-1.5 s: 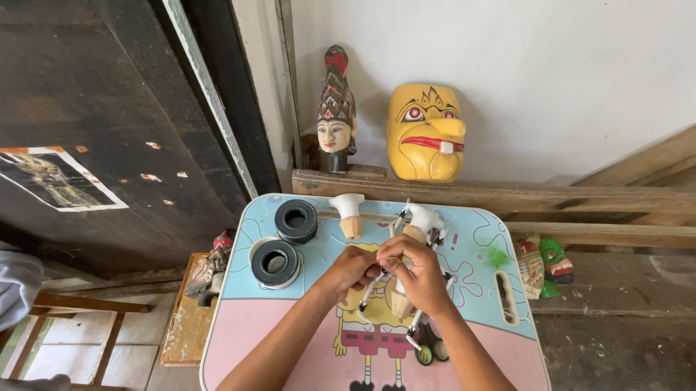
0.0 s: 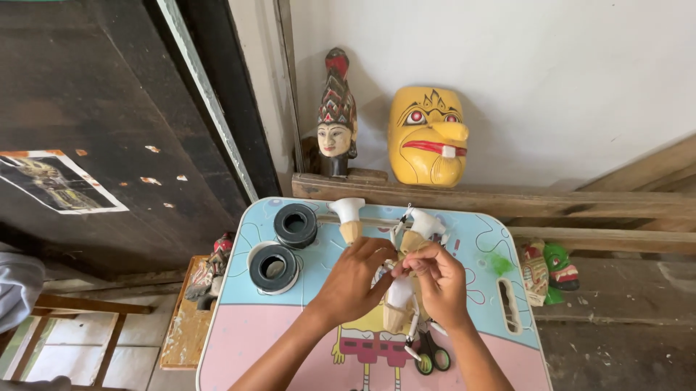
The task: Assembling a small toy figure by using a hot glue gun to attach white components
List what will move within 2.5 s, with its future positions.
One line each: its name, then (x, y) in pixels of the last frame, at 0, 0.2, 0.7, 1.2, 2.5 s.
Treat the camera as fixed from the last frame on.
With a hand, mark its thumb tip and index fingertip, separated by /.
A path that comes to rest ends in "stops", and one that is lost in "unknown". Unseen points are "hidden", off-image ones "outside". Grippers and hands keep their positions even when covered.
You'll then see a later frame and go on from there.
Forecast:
left hand: (392, 273)/(395, 262) (395, 283)/(396, 268) (408, 293)/(392, 277) (401, 273)/(397, 270) (398, 271)/(393, 283)
right hand: (411, 259)/(409, 265) (424, 251)/(419, 255) (426, 250)/(422, 253) (416, 255)/(412, 260) (398, 262)/(402, 254)

